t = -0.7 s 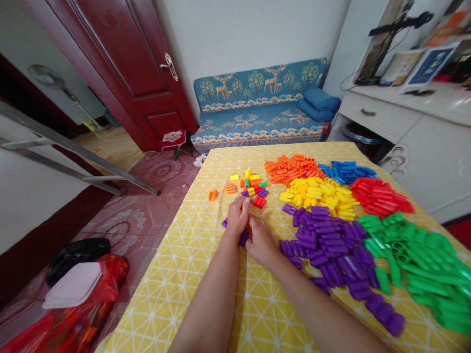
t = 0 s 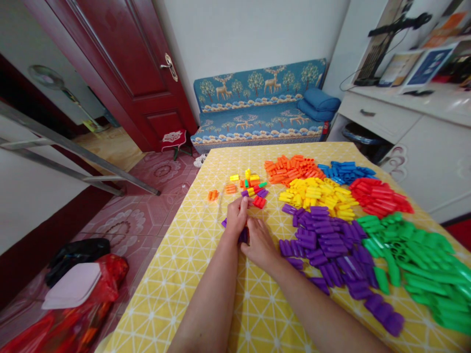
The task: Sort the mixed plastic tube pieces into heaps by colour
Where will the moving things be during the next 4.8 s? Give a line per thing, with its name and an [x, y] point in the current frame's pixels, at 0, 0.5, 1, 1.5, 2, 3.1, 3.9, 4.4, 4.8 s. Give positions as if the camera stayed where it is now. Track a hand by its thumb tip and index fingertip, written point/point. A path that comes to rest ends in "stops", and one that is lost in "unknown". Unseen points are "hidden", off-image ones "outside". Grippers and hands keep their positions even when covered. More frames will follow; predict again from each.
left hand: [246, 197]/[254, 202] [245, 197]/[254, 201] [246, 201]/[251, 206] [215, 192]/[224, 197] [214, 195]/[220, 196] [227, 194]/[233, 197] [230, 194]/[236, 197] [245, 196]/[256, 199] [260, 207]/[263, 204]
right hand: [247, 241]/[243, 227] [246, 237]/[243, 224] [249, 232]/[248, 217] [247, 232]/[249, 213] [243, 236]/[235, 220] [241, 235]/[238, 226] [246, 234]/[241, 225] [251, 219]/[252, 213] [256, 217]/[253, 206]

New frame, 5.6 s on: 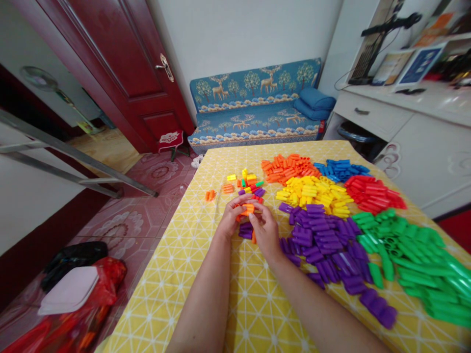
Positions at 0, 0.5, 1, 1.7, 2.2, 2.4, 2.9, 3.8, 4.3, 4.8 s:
orange triple tube piece: [248, 209] [253, 211] [255, 208] [257, 207] [254, 210] [254, 211] [253, 210] [337, 181] [311, 176] hidden
left hand: [248, 209]/[251, 197] [253, 208]/[254, 201] [254, 209]/[252, 208] [256, 209]/[255, 205] [253, 206]/[253, 205] [253, 206]/[252, 205] [249, 200]/[248, 206] [246, 197]/[247, 202] [247, 199]/[248, 203] [230, 191]/[238, 187]
right hand: [252, 214]/[253, 206] [255, 212]/[261, 208] [254, 211]/[255, 212] [260, 209]/[258, 211] [256, 210]/[257, 211] [254, 210]/[256, 212] [252, 210]/[256, 210] [341, 177]/[346, 179] [313, 174]/[316, 171] [270, 179]/[268, 171]

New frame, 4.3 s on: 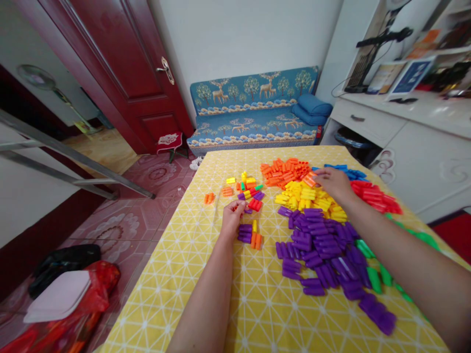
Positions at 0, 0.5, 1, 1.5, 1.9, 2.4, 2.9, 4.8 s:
orange triple tube piece: hidden [236, 208] [247, 210] [261, 202] hidden hidden hidden hidden
yellow tube piece: [230, 180] [230, 180] [230, 180] [230, 180] [230, 180] [230, 180] [230, 180] [245, 203]
yellow triple tube piece: [250, 179] [250, 179] [250, 179] [250, 179] [250, 179] [250, 179] hidden [254, 202]
purple, yellow, red and green tube stack: [250, 193] [250, 193] [250, 193] [250, 193] [250, 193] [250, 193] hidden [238, 224]
left hand: [247, 202]/[248, 207] [230, 194]/[238, 190] [228, 196]/[249, 192] [256, 207]/[256, 203] [255, 206]/[256, 204] [236, 201]/[238, 197] [264, 191]/[258, 179] [249, 207]/[249, 201]
right hand: [312, 178]/[315, 175] [270, 182]/[267, 174] [248, 217]/[242, 205] [263, 200]/[263, 195] [271, 191]/[275, 187] [252, 218]/[256, 208] [259, 218]/[259, 208] unknown

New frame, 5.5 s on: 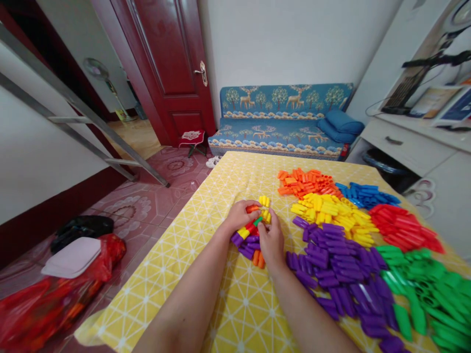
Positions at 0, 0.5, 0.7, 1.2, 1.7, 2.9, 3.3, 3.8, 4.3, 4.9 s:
yellow triple tube piece: [264, 201] [264, 201] [264, 201] [264, 201] [264, 201] [265, 203] [266, 192] [311, 197] [290, 196] [290, 196]
purple, yellow, red and green tube stack: [247, 230] [247, 232] [247, 232] [247, 232] [247, 232] [247, 232] [247, 232] [247, 232] [247, 232] [257, 216]
left hand: [259, 213]/[261, 207] [259, 209]/[259, 203] [259, 208]/[259, 203] [260, 208]/[259, 203] [260, 209]/[259, 204] [264, 208]/[271, 201] [272, 197]/[269, 189] [313, 198]/[307, 181] [255, 267]/[252, 218] [250, 211]/[256, 207]
right hand: [262, 223]/[267, 209] [263, 226]/[262, 210] [261, 226]/[264, 213] [275, 215]/[281, 215] [341, 210]/[345, 211] [274, 217]/[278, 213] [271, 220]/[267, 219] [260, 226]/[257, 219] [272, 218]/[271, 212] [262, 222]/[265, 209]

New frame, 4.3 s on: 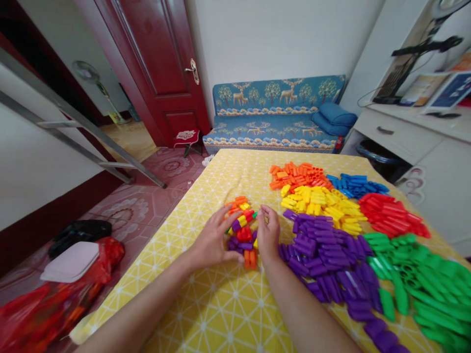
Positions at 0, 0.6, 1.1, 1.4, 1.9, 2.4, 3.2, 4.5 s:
purple, yellow, red and green tube stack: [244, 220] [248, 211] [246, 211] [253, 210] [252, 209] [252, 210] hidden hidden
left hand: [244, 261]/[242, 213] [242, 207]/[247, 202] [244, 204]/[246, 200] [247, 207]/[248, 204] [246, 206]/[247, 204] [250, 210]/[251, 206] [249, 209]/[251, 205] [248, 208]/[250, 209]
right hand: [261, 212]/[261, 207] [252, 217]/[256, 204] [254, 213]/[254, 212] [262, 212]/[264, 210] [256, 214]/[260, 207] [256, 214]/[257, 210] [253, 214]/[253, 210] [250, 228]/[250, 212]

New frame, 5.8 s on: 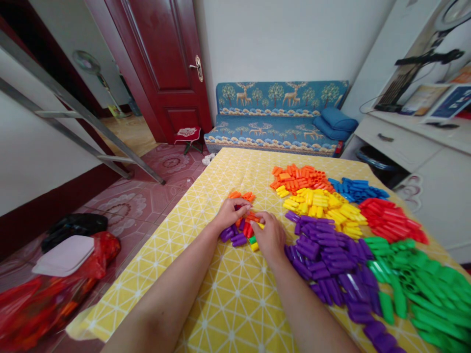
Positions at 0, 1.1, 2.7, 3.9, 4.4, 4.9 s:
yellow double tube piece: [259, 225] [258, 213] hidden hidden hidden hidden
orange tube piece: [252, 217] [247, 207] [248, 213] [253, 216] [267, 211] [316, 207]
left hand: [251, 207]/[252, 209] [247, 212]/[254, 206] [252, 210]/[252, 206] [251, 206]/[252, 207] [248, 205]/[248, 199] [245, 204]/[247, 200]
right hand: [255, 222]/[255, 217] [256, 216]/[260, 207] [249, 216]/[252, 204] [249, 218]/[252, 215] [264, 211]/[267, 212] [312, 206]/[314, 204]

